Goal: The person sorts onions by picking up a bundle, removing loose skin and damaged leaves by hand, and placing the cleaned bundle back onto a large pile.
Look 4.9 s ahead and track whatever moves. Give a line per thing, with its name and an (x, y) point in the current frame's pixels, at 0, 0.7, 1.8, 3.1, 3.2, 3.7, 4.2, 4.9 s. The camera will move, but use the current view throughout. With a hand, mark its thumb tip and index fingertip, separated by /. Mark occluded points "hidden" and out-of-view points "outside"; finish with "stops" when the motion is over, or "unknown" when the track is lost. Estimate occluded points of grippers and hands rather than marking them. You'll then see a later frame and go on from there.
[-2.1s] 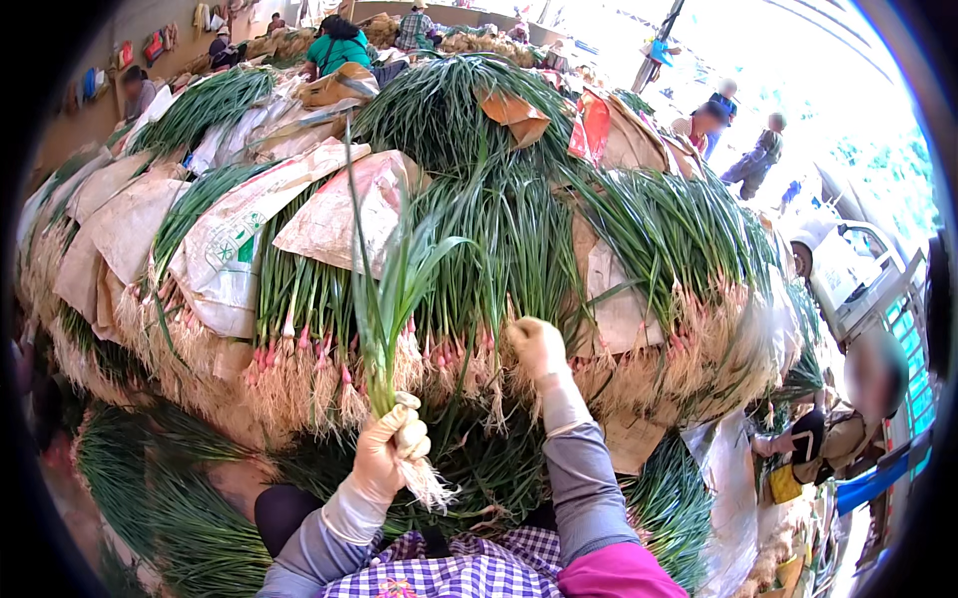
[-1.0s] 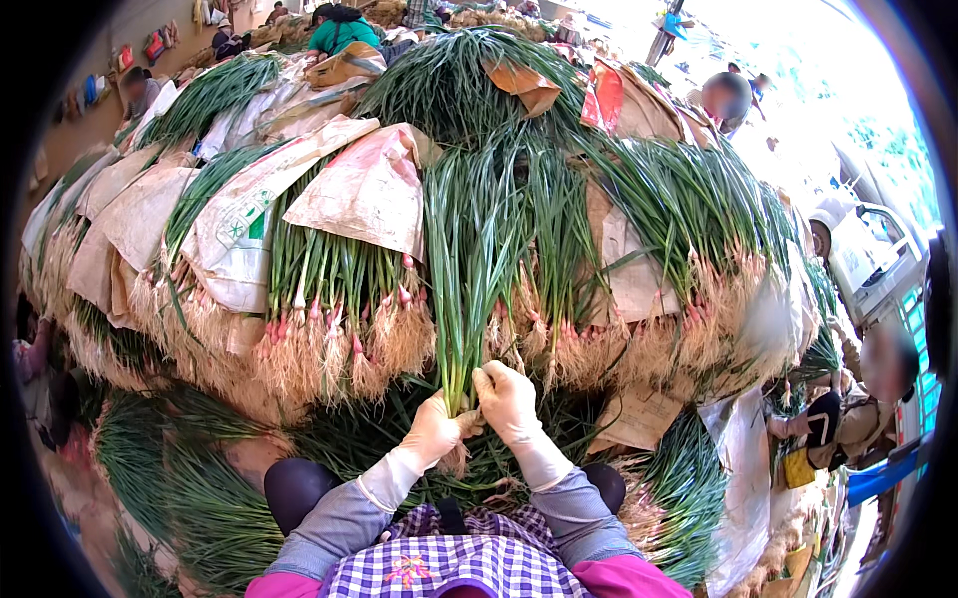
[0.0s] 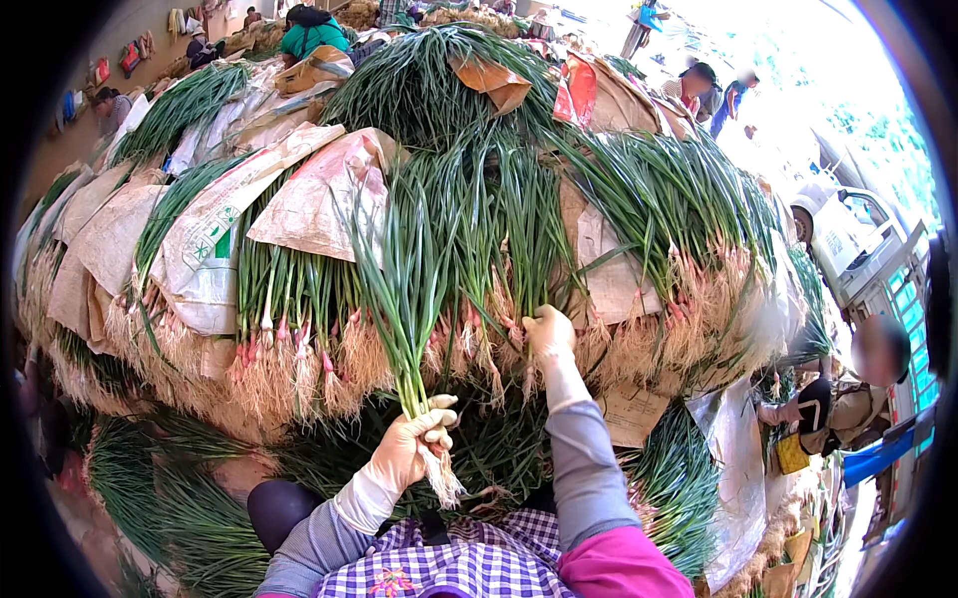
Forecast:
bunch of green onions: (404, 336) (418, 353) (400, 343) (395, 337) (406, 333) (413, 352) (401, 349) (411, 332)
left hand: (435, 410)/(448, 401) (438, 425)/(438, 421) (430, 416)/(444, 400) (435, 414)/(439, 414) (451, 423)/(453, 424) (441, 433)/(448, 426) (418, 431)/(428, 418) (432, 420)/(433, 425)
right hand: (531, 318)/(541, 313) (456, 413)/(453, 422) (539, 318)/(548, 312) (505, 321)/(507, 316) (459, 388)/(464, 382) (457, 388)/(453, 377) (430, 423)/(433, 419) (445, 386)/(453, 397)

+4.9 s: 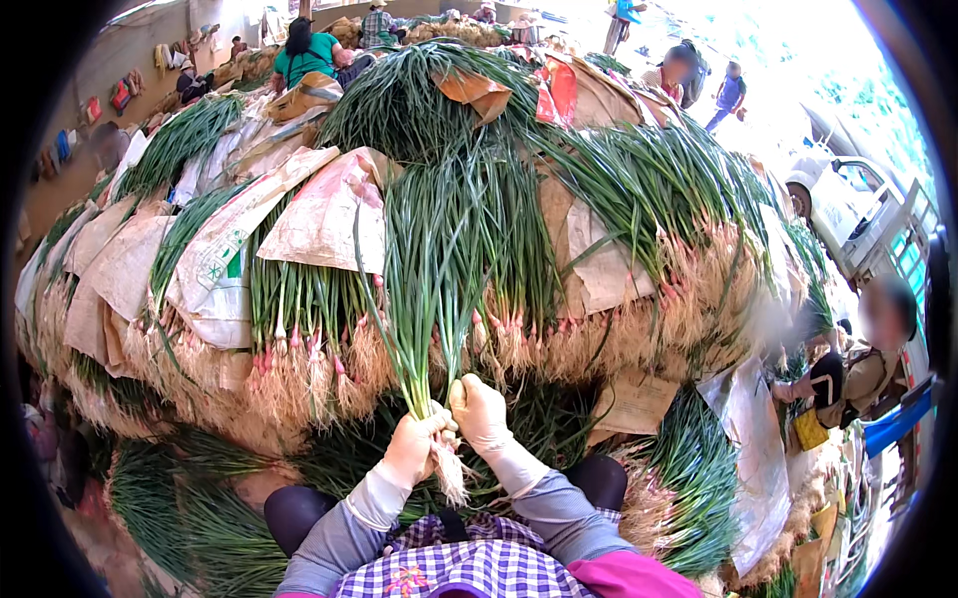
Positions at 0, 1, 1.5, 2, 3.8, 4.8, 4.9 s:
bunch of green onions: (419, 332) (438, 333) (445, 328) (446, 336) (427, 345) (415, 353) (411, 350)
left hand: (444, 412)/(444, 417) (473, 413)/(469, 414) (472, 409)/(468, 416) (464, 414)/(467, 409) (471, 432)/(467, 430) (453, 423)/(456, 418) (442, 422)/(447, 407)
right hand: (455, 381)/(463, 392) (460, 391)/(470, 395) (489, 380)/(484, 383) (475, 392)/(465, 393) (471, 390)/(470, 391) (517, 357)/(518, 363) (512, 358)/(521, 363)

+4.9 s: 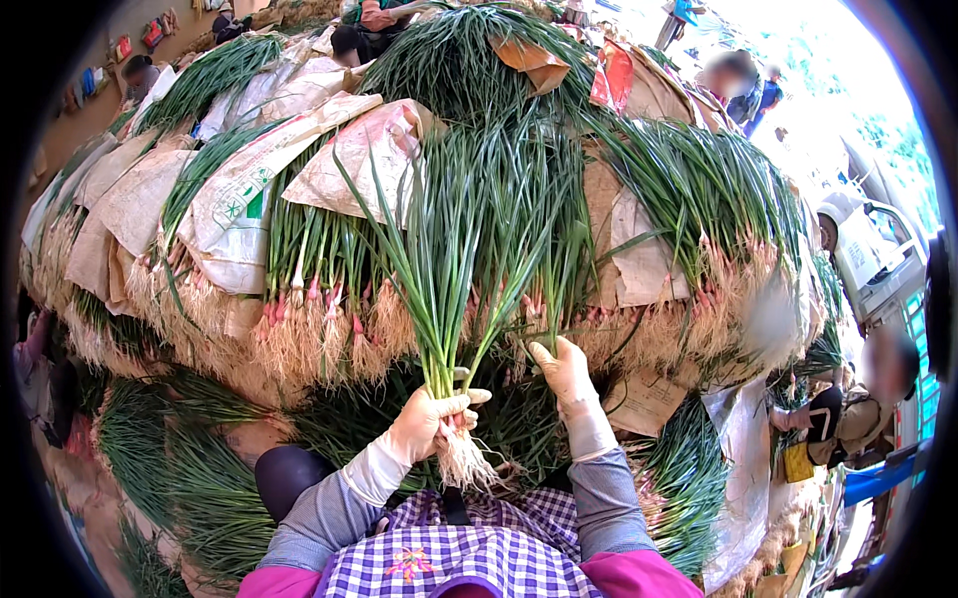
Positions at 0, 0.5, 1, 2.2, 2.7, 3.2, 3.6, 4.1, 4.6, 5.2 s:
bunch of green onions: (439, 317) (413, 301) (431, 312) (425, 292) (448, 311) (457, 320) (430, 311) (441, 298) (452, 312) (420, 300)
left hand: (462, 397)/(468, 383) (454, 396)/(460, 363) (467, 398)/(471, 391) (459, 399)/(454, 350) (476, 404)/(477, 404) (476, 417)/(486, 403) (453, 413)/(463, 396) (472, 398)/(477, 394) (481, 401)/(483, 403) (438, 396)/(446, 386)
right hand: (539, 340)/(547, 345) (640, 226)/(642, 217) (462, 356)/(468, 340) (555, 295)/(563, 292) (474, 391)/(473, 379) (481, 366)/(473, 361) (488, 357)/(490, 359) (574, 305)/(571, 303) (479, 379)/(482, 389) (555, 325)/(564, 323)

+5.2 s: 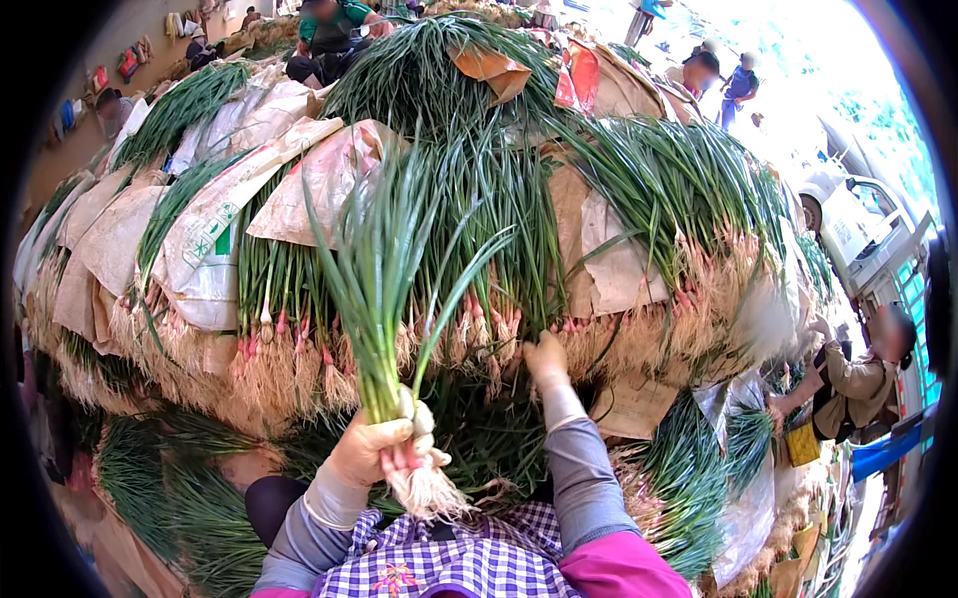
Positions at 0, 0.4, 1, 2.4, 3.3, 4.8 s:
bunch of green onions: (376, 332) (372, 331) (414, 339) (374, 323) (374, 320) (338, 334)
left hand: (401, 427)/(409, 416) (423, 425)/(435, 388) (449, 435)/(454, 432) (432, 430)/(439, 408) (415, 438)/(423, 417) (372, 448)/(377, 422)
right hand: (529, 338)/(539, 335) (545, 295)/(535, 297) (455, 385)/(462, 392) (523, 340)/(522, 340) (534, 274)/(539, 269) (554, 253)/(549, 260)

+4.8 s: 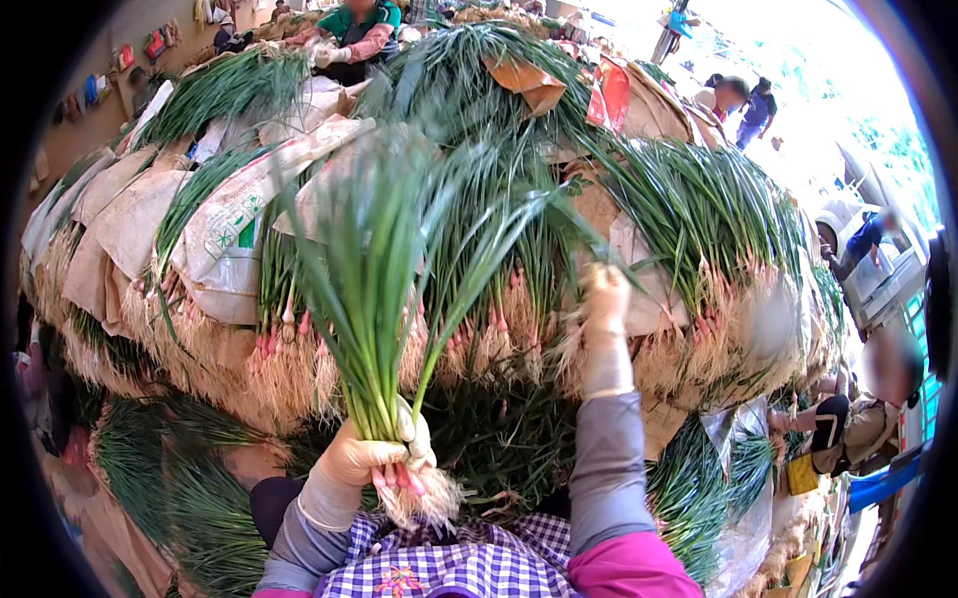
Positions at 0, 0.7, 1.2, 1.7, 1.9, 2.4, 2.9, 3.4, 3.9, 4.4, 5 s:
bunch of green onions: (370, 341) (402, 337) (413, 339) (402, 345) (412, 342) (410, 344) (391, 347) (362, 333) (394, 351) (348, 341) (391, 347)
left hand: (398, 457)/(404, 431) (457, 430)/(460, 419) (461, 440)/(461, 431) (455, 432)/(455, 434) (459, 438)/(460, 439) (456, 437)/(456, 434) (443, 442)/(448, 435) (433, 433)/(440, 397) (450, 447)/(456, 433) (406, 443)/(412, 428) (446, 444)/(453, 435)
right hand: (582, 272)/(577, 278) (467, 402)/(466, 402) (461, 377)/(473, 378) (469, 381)/(473, 389) (458, 393)/(464, 374) (470, 389)/(471, 391) (456, 388)/(446, 395) (545, 315)/(554, 309) (458, 426)/(461, 419) (471, 369)/(483, 363) (494, 393)/(483, 393)

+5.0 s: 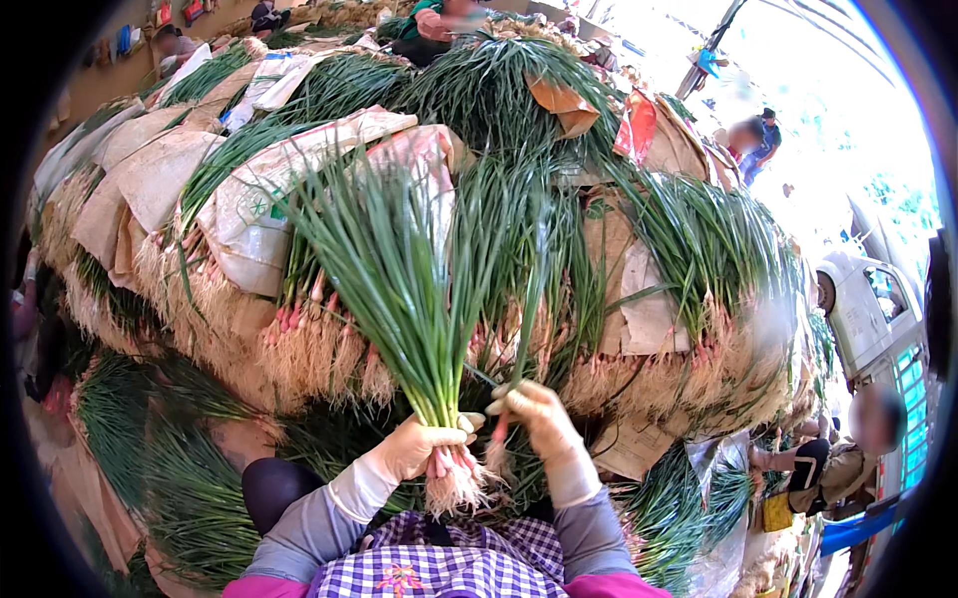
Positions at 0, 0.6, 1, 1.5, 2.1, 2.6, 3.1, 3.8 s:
bunch of green onions: (419, 336) (435, 349) (422, 348) (351, 316) (358, 324) (364, 323) (389, 335) (358, 326)
left hand: (461, 435)/(468, 428) (463, 444)/(472, 433) (449, 445)/(459, 434) (413, 415)/(425, 395) (411, 427)/(423, 406) (418, 435)/(433, 414) (427, 437)/(434, 425) (406, 434)/(417, 406)
right hand: (511, 392)/(499, 391) (506, 386)/(505, 399) (482, 379)/(474, 374) (578, 287)/(586, 286) (572, 287)/(577, 285) (542, 275)/(543, 273) (443, 398)/(450, 407) (494, 297)/(497, 295)

